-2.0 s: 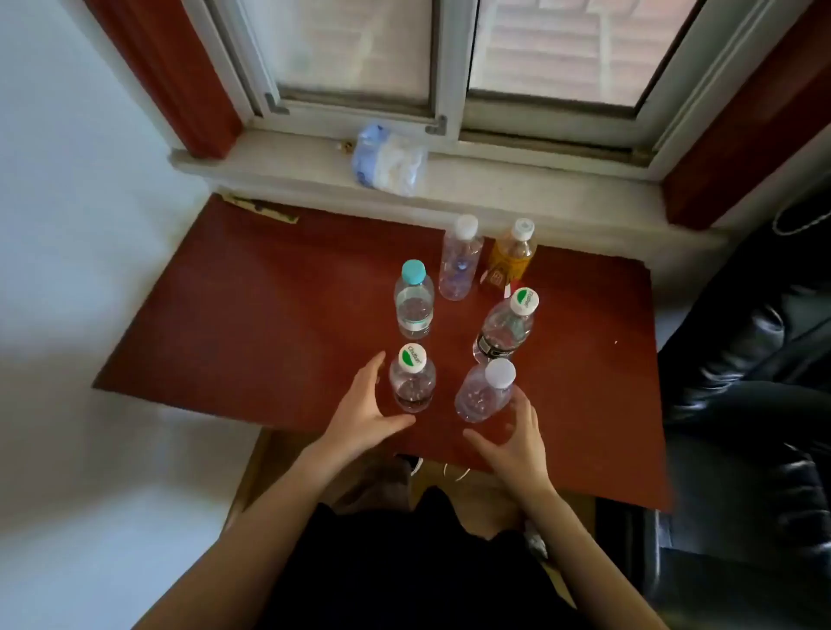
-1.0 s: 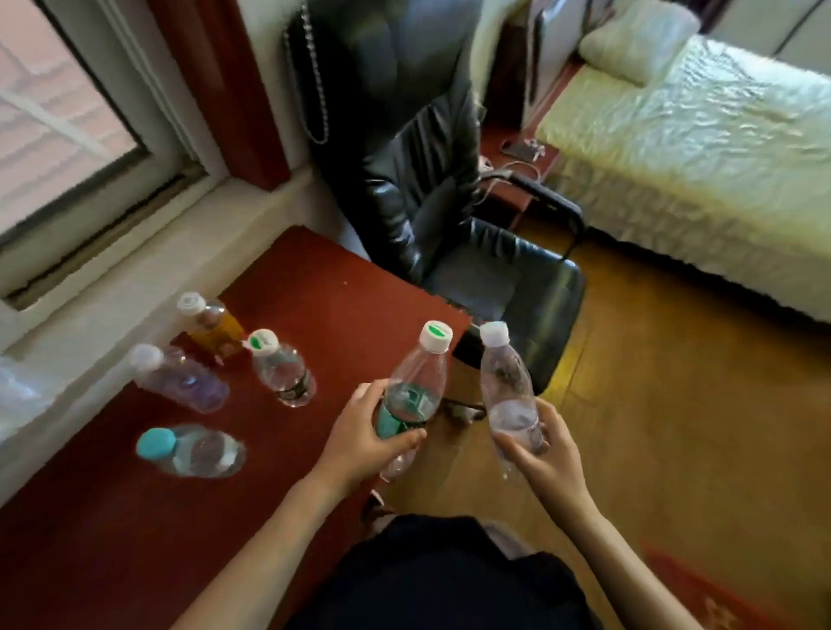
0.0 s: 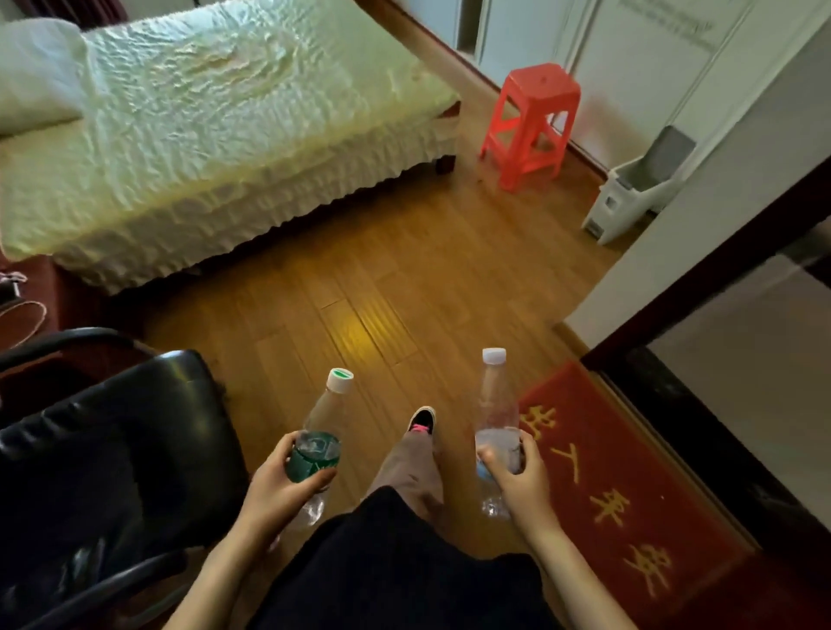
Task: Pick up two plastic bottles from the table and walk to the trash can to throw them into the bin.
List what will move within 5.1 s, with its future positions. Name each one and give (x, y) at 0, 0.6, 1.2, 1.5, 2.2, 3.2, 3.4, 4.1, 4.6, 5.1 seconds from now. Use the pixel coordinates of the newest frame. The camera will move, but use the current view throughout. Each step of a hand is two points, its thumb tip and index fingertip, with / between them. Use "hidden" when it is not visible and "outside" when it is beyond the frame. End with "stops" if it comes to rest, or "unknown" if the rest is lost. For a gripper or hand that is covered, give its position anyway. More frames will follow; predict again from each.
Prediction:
clear bottle with green label and white-green cap: (318, 448) (469, 168) (505, 60) (520, 35) (631, 13) (652, 147) (649, 169) (636, 198) (633, 205) hidden
clear bottle with white and blue label: (497, 436) (577, 228) (606, 71) (608, 55) (686, 61) (671, 167) (662, 187) stops
left hand: (335, 474)/(321, 444) (475, 185)/(469, 170) (510, 75)/(505, 61) (525, 44)/(518, 37) (628, 19)/(630, 15) (652, 148)/(651, 150) (646, 170)/(647, 169) (631, 201)/(630, 199) (630, 209)/(628, 205) (638, 159)/(641, 159)
right hand: (480, 453)/(495, 435) (559, 237)/(574, 233) (597, 68)/(608, 76) (598, 56)/(610, 60) (678, 58)/(687, 71) (667, 160)/(665, 174) (656, 183)/(655, 192) stops

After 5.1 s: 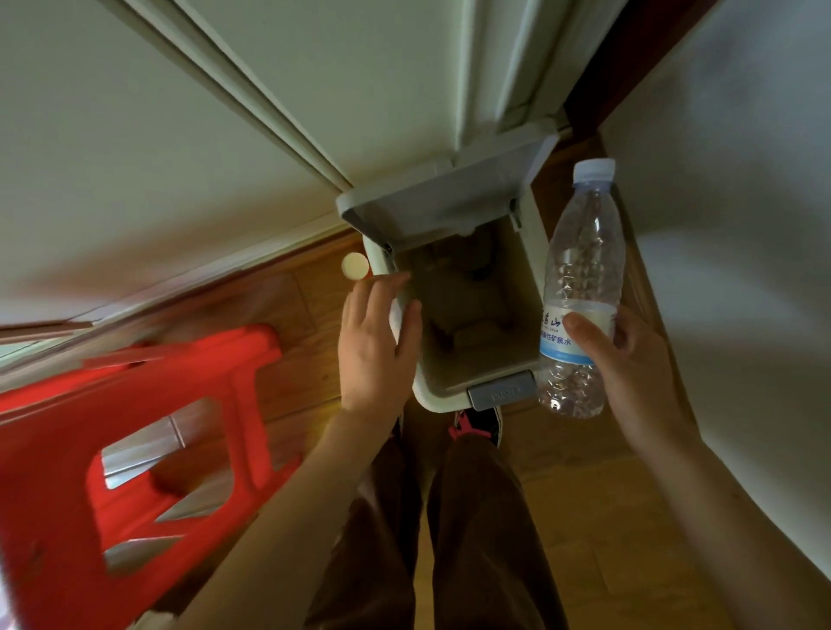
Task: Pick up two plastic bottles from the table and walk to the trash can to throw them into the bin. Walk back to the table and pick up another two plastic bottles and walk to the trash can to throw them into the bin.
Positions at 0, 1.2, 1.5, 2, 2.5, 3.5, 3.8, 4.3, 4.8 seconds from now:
clear bottle with white and blue label: (580, 296) (450, 289) (446, 279) (419, 296) hidden hidden hidden hidden hidden
left hand: (412, 300)/(404, 275) (390, 295)/(402, 308) (391, 297)/(401, 309) (361, 311)/(363, 313) unknown
right hand: (570, 323)/(568, 305) (459, 327)/(467, 287) (441, 307)/(458, 275) (465, 309)/(477, 287) unknown

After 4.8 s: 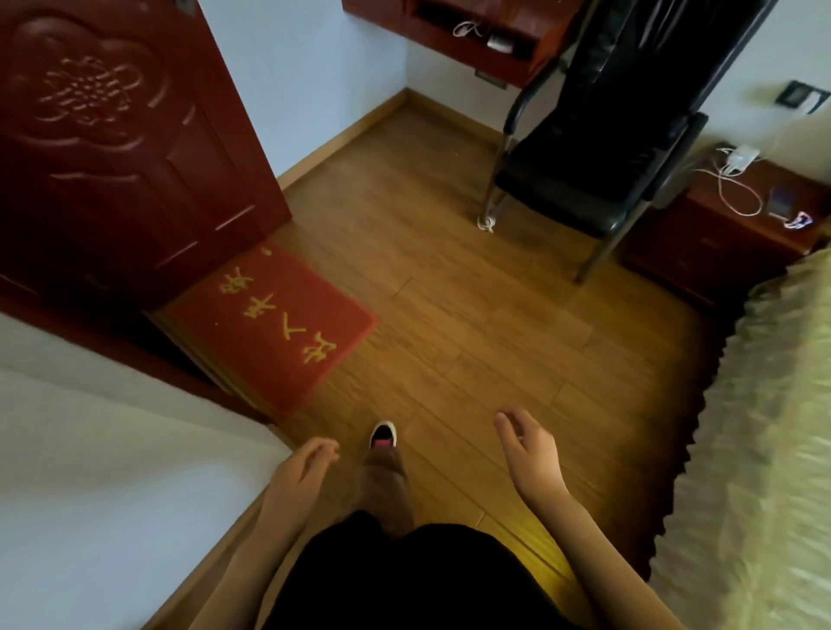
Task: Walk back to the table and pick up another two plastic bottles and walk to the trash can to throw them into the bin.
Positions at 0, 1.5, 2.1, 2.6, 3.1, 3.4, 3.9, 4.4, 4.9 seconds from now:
clear bottle with teal cap: hidden outside outside outside outside outside outside outside (455, 23)
clear bottle with green label and white-green cap: hidden outside outside outside outside outside outside outside (383, 52)
left hand: (330, 450)/(342, 449) (362, 48)/(370, 50) outside outside outside outside outside outside (458, 18)/(454, 29)
right hand: (497, 415)/(491, 418) (449, 26)/(446, 33) outside outside outside outside outside outside (385, 51)/(384, 65)

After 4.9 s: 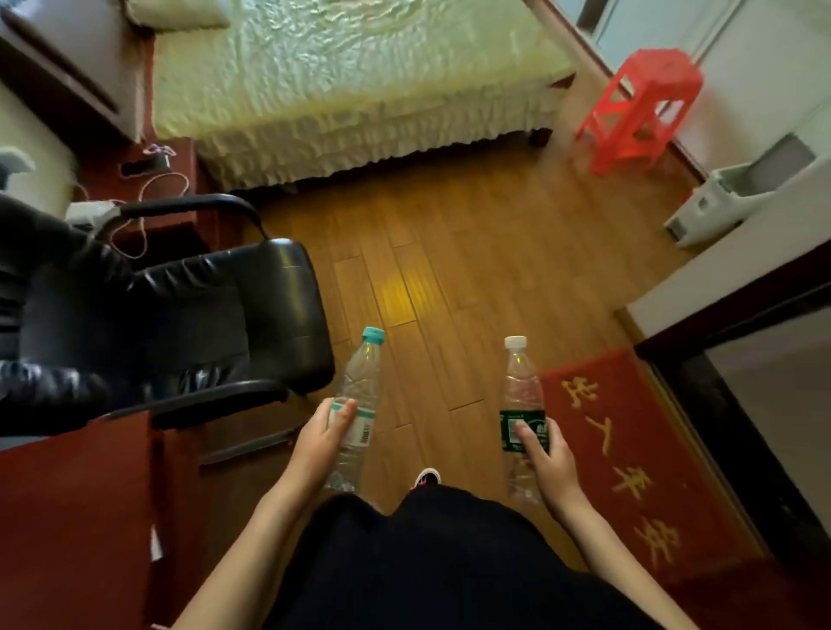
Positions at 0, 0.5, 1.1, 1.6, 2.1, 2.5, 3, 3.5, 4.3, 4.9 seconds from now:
clear bottle with teal cap: (356, 410) (410, 267) (600, 103) (702, 51) (757, 8) outside outside (798, 121) (741, 191) (736, 200)
clear bottle with green label and white-green cap: (523, 420) (558, 273) (698, 166) (799, 90) outside outside outside (828, 148) (767, 194) (766, 193)
left hand: (355, 401)/(360, 411) (409, 259)/(412, 274) (601, 101)/(594, 116) (701, 50)/(694, 63) (756, 9)/(747, 20) outside/(818, 12) outside (793, 124)/(786, 126) (733, 195)/(729, 195) (731, 208)/(727, 204)
right hand: (516, 425)/(518, 420) (554, 274)/(553, 277) (695, 159)/(688, 186) (793, 92)/(785, 104) outside/(826, 77) outside outside (828, 144)/(818, 161) (764, 196)/(761, 199) (764, 197)/(761, 199)

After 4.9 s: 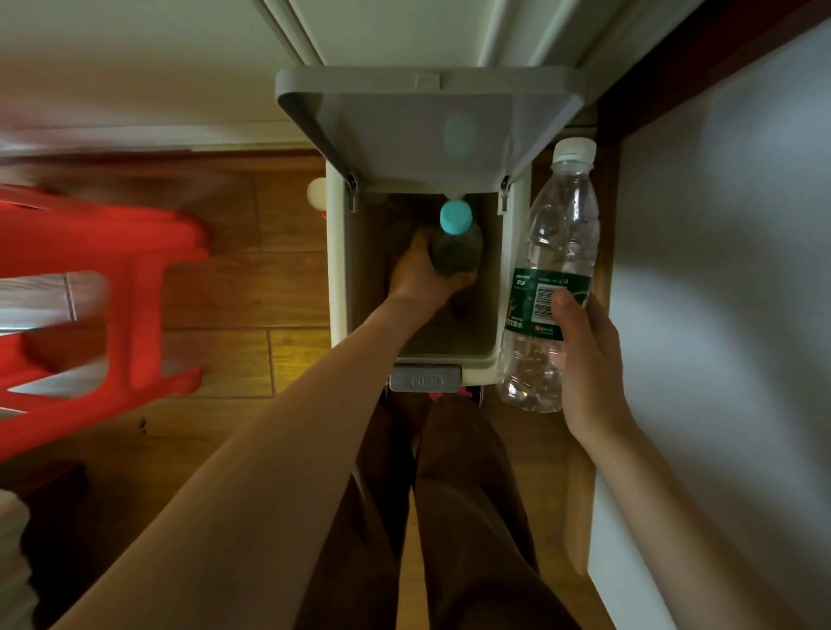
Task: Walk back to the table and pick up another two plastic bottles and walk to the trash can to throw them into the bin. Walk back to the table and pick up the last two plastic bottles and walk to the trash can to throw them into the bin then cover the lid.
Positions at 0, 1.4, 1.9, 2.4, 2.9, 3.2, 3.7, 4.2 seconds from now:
clear bottle with teal cap: (456, 244) hidden hidden (462, 303) stops
clear bottle with green label and white-green cap: (549, 282) (405, 250) (397, 254) (382, 278) (382, 278) (382, 278) (382, 278) hidden
left hand: (473, 274)/(436, 231) (333, 274)/(339, 299) (335, 278)/(344, 298) (267, 280)/(286, 274) unknown
right hand: (559, 299)/(544, 282) (382, 294)/(418, 250) (384, 303)/(415, 260) (443, 276)/(454, 248) unknown

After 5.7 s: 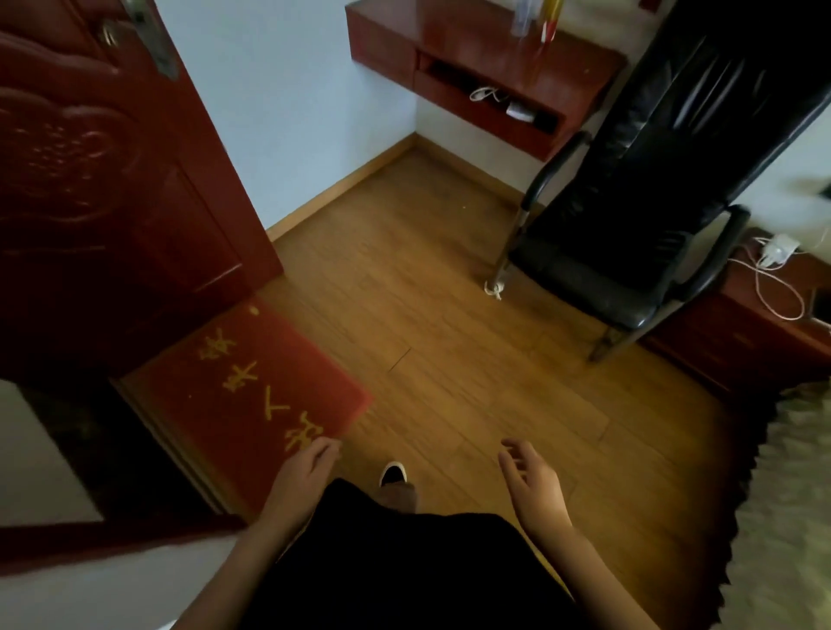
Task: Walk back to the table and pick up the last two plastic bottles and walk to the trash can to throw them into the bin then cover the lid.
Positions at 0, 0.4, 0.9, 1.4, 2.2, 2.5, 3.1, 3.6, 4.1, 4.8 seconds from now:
clear purple-tinted bottle with white cap: (523, 16) (523, 16) (523, 16) (523, 16) (523, 16) (523, 16) (524, 9) (488, 2) (467, 14) (446, 86)
bottle with yellow and red label: (551, 18) (551, 18) (551, 18) (551, 18) (551, 18) (551, 18) (551, 11) (521, 2) (477, 31) (365, 101)
left hand: (336, 448)/(348, 449) (398, 253)/(405, 261) (395, 145)/(404, 149) (403, 68)/(411, 71) (477, 9)/(482, 13) outside (526, 2)/outside outside outside/(472, 13) (444, 67)/(447, 83)
right hand: (500, 450)/(497, 442) (520, 303)/(516, 304) (499, 121)/(496, 126) (484, 72)/(481, 75) (529, 24)/(530, 29) (545, 14)/(558, 15) (539, 8)/(554, 9) outside/(526, 3) (472, 14)/(481, 39) (369, 85)/(367, 112)

